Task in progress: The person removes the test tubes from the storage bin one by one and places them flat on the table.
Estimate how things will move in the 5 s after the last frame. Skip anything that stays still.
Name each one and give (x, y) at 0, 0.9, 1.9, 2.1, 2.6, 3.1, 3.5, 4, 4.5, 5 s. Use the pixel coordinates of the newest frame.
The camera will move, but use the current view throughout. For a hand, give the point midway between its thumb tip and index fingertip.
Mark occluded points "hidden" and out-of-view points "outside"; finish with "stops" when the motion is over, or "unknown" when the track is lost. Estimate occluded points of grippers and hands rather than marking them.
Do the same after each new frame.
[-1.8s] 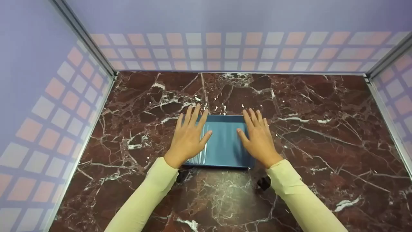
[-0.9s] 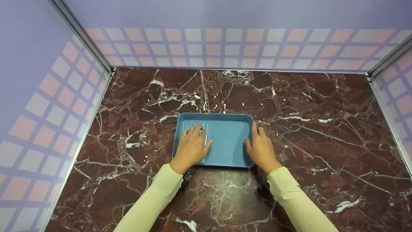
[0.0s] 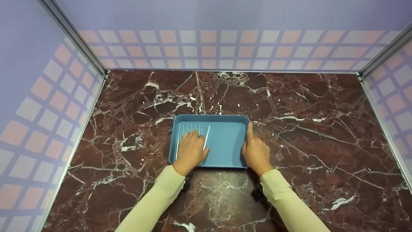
clear test tube: (198, 144) (201, 143) (191, 140) (186, 140) (177, 139) (172, 138) (169, 138) stops
left hand: (202, 143) (201, 143) (187, 138) (183, 137) (175, 138) (169, 138) (166, 139) (161, 139) stops

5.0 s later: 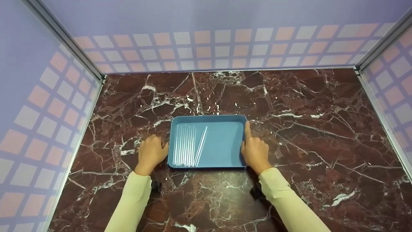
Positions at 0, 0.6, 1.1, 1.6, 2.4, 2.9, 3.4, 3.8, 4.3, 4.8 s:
clear test tube: (202, 146) (202, 146) (202, 146) (202, 146) (202, 146) (203, 145) (196, 142) (194, 142) (190, 141) (183, 144)
left hand: (162, 144) (163, 140) (171, 137) (186, 139) (198, 143) (199, 143) (192, 140) (189, 140) (185, 140) (180, 143)

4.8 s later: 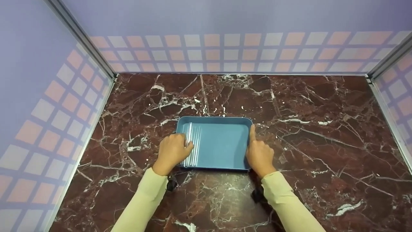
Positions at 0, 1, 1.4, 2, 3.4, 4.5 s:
clear test tube: (188, 144) (175, 143) stops
left hand: (185, 142) (170, 142) (165, 139) (168, 138) (175, 135) (185, 143)

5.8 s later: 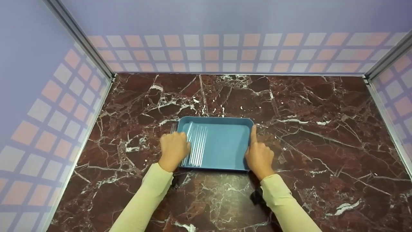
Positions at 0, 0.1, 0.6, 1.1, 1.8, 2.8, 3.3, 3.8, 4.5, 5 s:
clear test tube: (187, 143) (187, 142) (182, 138) (175, 137) (167, 138) (165, 140) (167, 141) (166, 141) (166, 141) hidden
left hand: (182, 141) (183, 141) (180, 139) (173, 136) (165, 138) (163, 139) (164, 139) (164, 137) (170, 138) (178, 137)

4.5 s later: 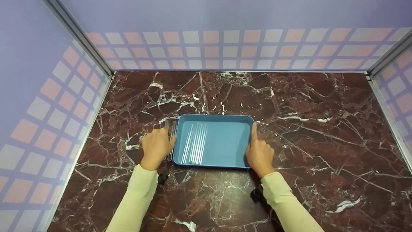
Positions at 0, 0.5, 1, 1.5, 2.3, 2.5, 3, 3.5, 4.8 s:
clear test tube: (187, 144) (187, 144) (187, 144) (187, 143) (186, 142) (184, 140) (178, 137) (172, 138) (171, 139)
left hand: (170, 135) (178, 135) (180, 138) (181, 142) (183, 141) (182, 140) (174, 137) (168, 137) (166, 137)

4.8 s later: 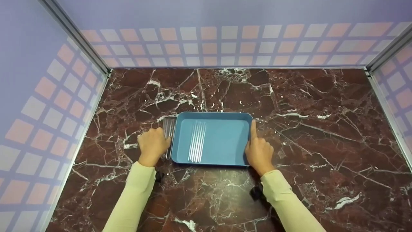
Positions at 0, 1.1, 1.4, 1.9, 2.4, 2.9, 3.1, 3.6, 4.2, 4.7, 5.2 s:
clear test tube: (192, 141) (192, 141) (192, 141) (192, 141) (192, 141) (192, 141) (192, 141) (192, 141) (190, 141) (187, 139) (183, 137)
left hand: (164, 136) (166, 136) (170, 137) (175, 137) (183, 138) (187, 139) (188, 139) (188, 141) (188, 141) (184, 140) (179, 139)

